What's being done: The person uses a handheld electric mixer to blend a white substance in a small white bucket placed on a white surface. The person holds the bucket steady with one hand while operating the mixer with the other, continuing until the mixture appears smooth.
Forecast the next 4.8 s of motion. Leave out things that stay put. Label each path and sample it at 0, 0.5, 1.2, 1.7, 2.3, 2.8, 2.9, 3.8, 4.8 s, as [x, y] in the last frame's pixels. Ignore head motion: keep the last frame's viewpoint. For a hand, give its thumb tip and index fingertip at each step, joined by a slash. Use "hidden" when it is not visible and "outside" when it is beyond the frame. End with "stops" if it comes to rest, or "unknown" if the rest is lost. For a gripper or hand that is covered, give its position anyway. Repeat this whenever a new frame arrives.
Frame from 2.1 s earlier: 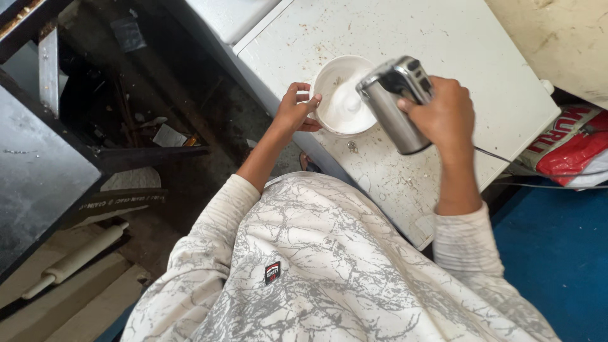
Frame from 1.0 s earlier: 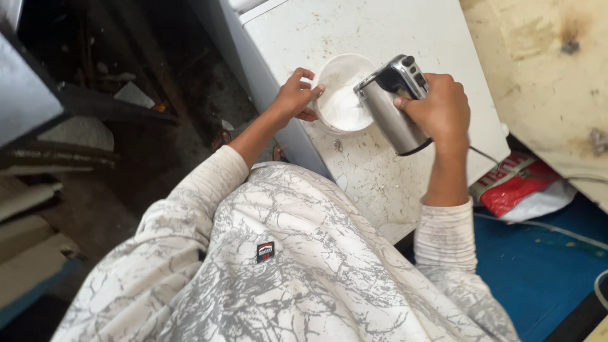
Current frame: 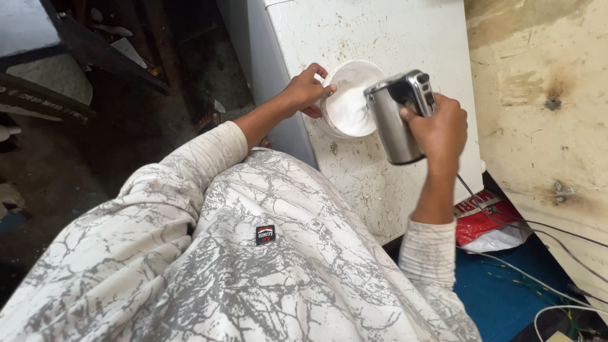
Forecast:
silver electric hand mixer: [400, 116] [402, 120] [379, 108] [384, 104] [378, 103] [380, 103] [374, 106] [391, 127] [388, 135]
small white plastic bucket: [354, 99] [355, 100] [354, 102] [354, 103] [353, 103] [352, 103] [351, 101] [351, 99] [365, 93]
left hand: [335, 88]/[325, 76] [335, 88]/[325, 77] [337, 89]/[327, 77] [336, 90]/[325, 77] [335, 91]/[326, 78] [334, 90]/[324, 77] [333, 89]/[324, 76] [333, 88]/[321, 75] [335, 96]/[344, 67]
right hand: [404, 115]/[417, 112] [405, 118]/[416, 114] [383, 112]/[399, 110] [382, 108]/[398, 106] [381, 108]/[393, 104] [383, 108]/[394, 101] [376, 111]/[387, 105] [390, 128]/[402, 126] [384, 149]/[388, 152]

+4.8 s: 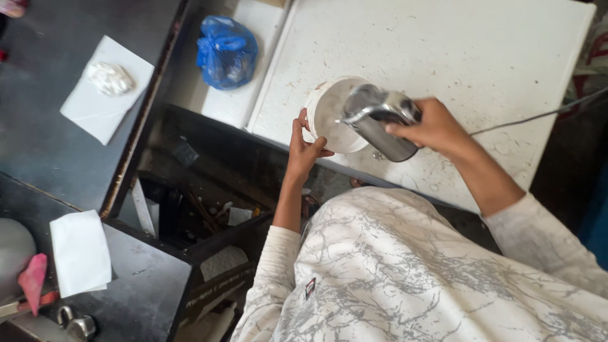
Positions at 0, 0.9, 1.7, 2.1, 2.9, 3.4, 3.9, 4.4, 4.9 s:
silver electric hand mixer: [382, 121] [360, 91] [365, 123] [362, 135] [354, 126] [354, 101] [374, 95] [395, 102] [383, 108]
small white plastic bucket: [339, 115] [311, 70] [335, 119] [334, 118] [337, 117] [340, 119] [340, 120] [345, 120] [336, 119]
left hand: [324, 140]/[310, 120] [301, 105]/[270, 77] [319, 135]/[309, 132] [313, 127]/[309, 129] [316, 125]/[312, 131] [317, 127]/[309, 124] [318, 128]/[311, 126] [322, 127]/[315, 123] [312, 128]/[306, 126]
right hand: [390, 132]/[397, 129] [369, 101]/[374, 103] [354, 122]/[365, 121] [357, 135]/[360, 123] [353, 126]/[359, 116] [348, 100]/[349, 87] [367, 92]/[370, 80] [390, 99]/[397, 91] [379, 106]/[389, 97]

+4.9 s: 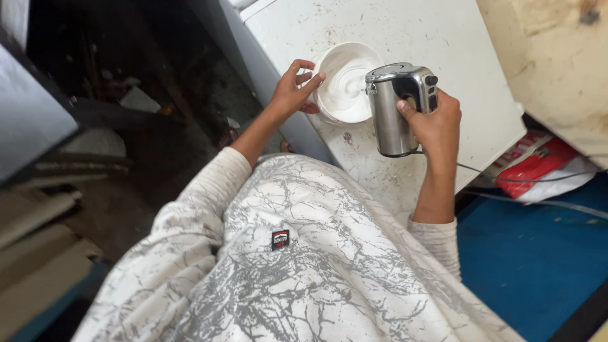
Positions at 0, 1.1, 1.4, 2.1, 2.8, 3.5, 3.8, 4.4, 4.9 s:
silver electric hand mixer: [399, 108] [390, 111] [392, 112] [394, 115] [388, 104] [395, 92] [381, 98] [384, 83] [390, 78]
small white plastic bucket: [348, 84] [323, 84] [324, 84] [328, 86] [333, 84] [350, 87] stops
left hand: [322, 74]/[313, 66] [300, 79]/[285, 74] [301, 80]/[286, 75] [304, 81]/[291, 77] [310, 78]/[299, 74] [326, 72]/[312, 74] [327, 71]/[314, 74] [326, 68]/[313, 71] [324, 65]/[309, 74]
right hand: [399, 104]/[411, 103] [392, 115]/[401, 104] [392, 117]/[402, 104] [395, 119]/[403, 108] [388, 109]/[395, 99] [391, 93]/[403, 90] [378, 99]/[388, 96] [382, 83]/[394, 79] [387, 79]/[401, 74]

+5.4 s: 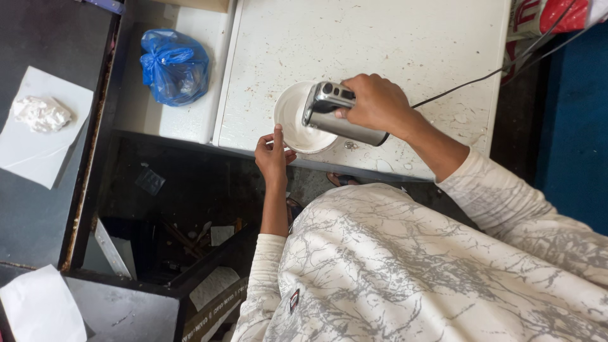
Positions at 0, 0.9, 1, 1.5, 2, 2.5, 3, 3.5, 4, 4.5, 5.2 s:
silver electric hand mixer: [339, 113] [340, 93] [326, 97] [313, 108] [332, 97] [372, 116] [334, 99] [320, 112] [327, 93] [348, 85] [363, 100]
left hand: [279, 126]/[280, 137] [282, 123]/[280, 132] [283, 123]/[281, 132] [282, 123]/[281, 130] [283, 122]/[281, 129] [283, 121]/[278, 126] [281, 119]/[279, 123] [282, 118]/[280, 122] [282, 114]/[282, 119] stops
right hand: [340, 120]/[348, 109] [338, 101]/[345, 89] [325, 102]/[331, 91] [317, 112]/[323, 98] [333, 102]/[341, 90] [370, 118]/[383, 111] [333, 96]/[336, 79] [323, 115]/[324, 98] [328, 99]/[329, 84] [351, 85]/[353, 66] [364, 101]/[363, 83]

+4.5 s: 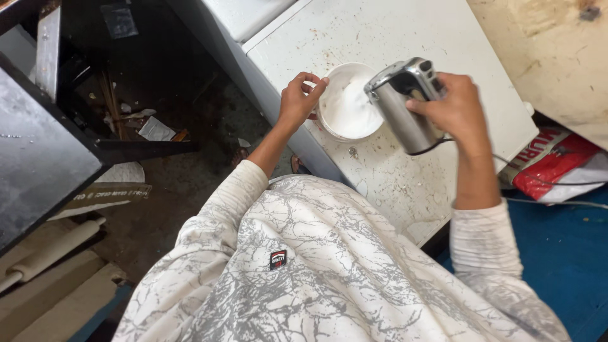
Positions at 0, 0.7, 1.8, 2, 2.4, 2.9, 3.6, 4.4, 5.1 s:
silver electric hand mixer: [406, 105] [409, 125] [413, 127] [394, 102] [411, 117] [399, 103] [385, 111] [396, 105] [381, 97]
right hand: [410, 106]/[421, 94] [410, 127]/[418, 113] [413, 126]/[420, 109] [396, 102]/[403, 86] [413, 117]/[420, 103] [403, 103]/[407, 85] [395, 115]/[399, 98] [403, 108]/[411, 94] [387, 95]/[397, 85]

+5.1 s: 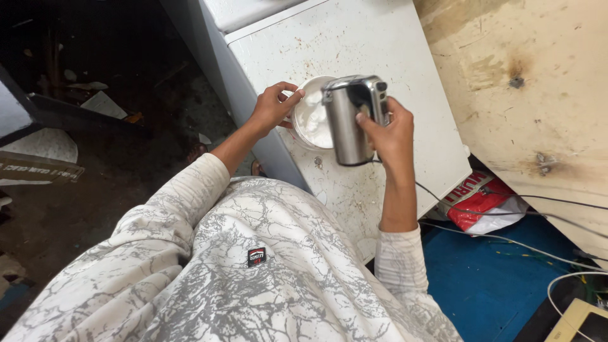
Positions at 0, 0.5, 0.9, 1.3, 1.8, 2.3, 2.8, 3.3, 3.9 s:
silver electric hand mixer: [354, 119] [360, 119] [354, 123] [359, 125] [359, 122] [350, 122] [354, 131] [350, 130] [333, 111]
small white plastic bucket: [321, 113] [322, 108] [318, 112] [320, 116] [322, 118] [314, 116] [300, 111] [299, 112] [314, 112]
left hand: [303, 93]/[298, 92] [303, 91]/[296, 93] [295, 95]/[286, 98] [299, 103]/[289, 101] [300, 102]/[290, 103] [292, 101]/[282, 101] [280, 97]/[269, 100] [278, 94]/[267, 98] [295, 89]/[286, 92]
right hand: [360, 118]/[370, 111] [362, 121]/[372, 118] [352, 113]/[362, 113] [360, 113]/[373, 116] [360, 118]/[371, 119] [352, 122]/[361, 120] [356, 130]/[364, 129] [350, 129]/[359, 131] [334, 114]/[343, 113]

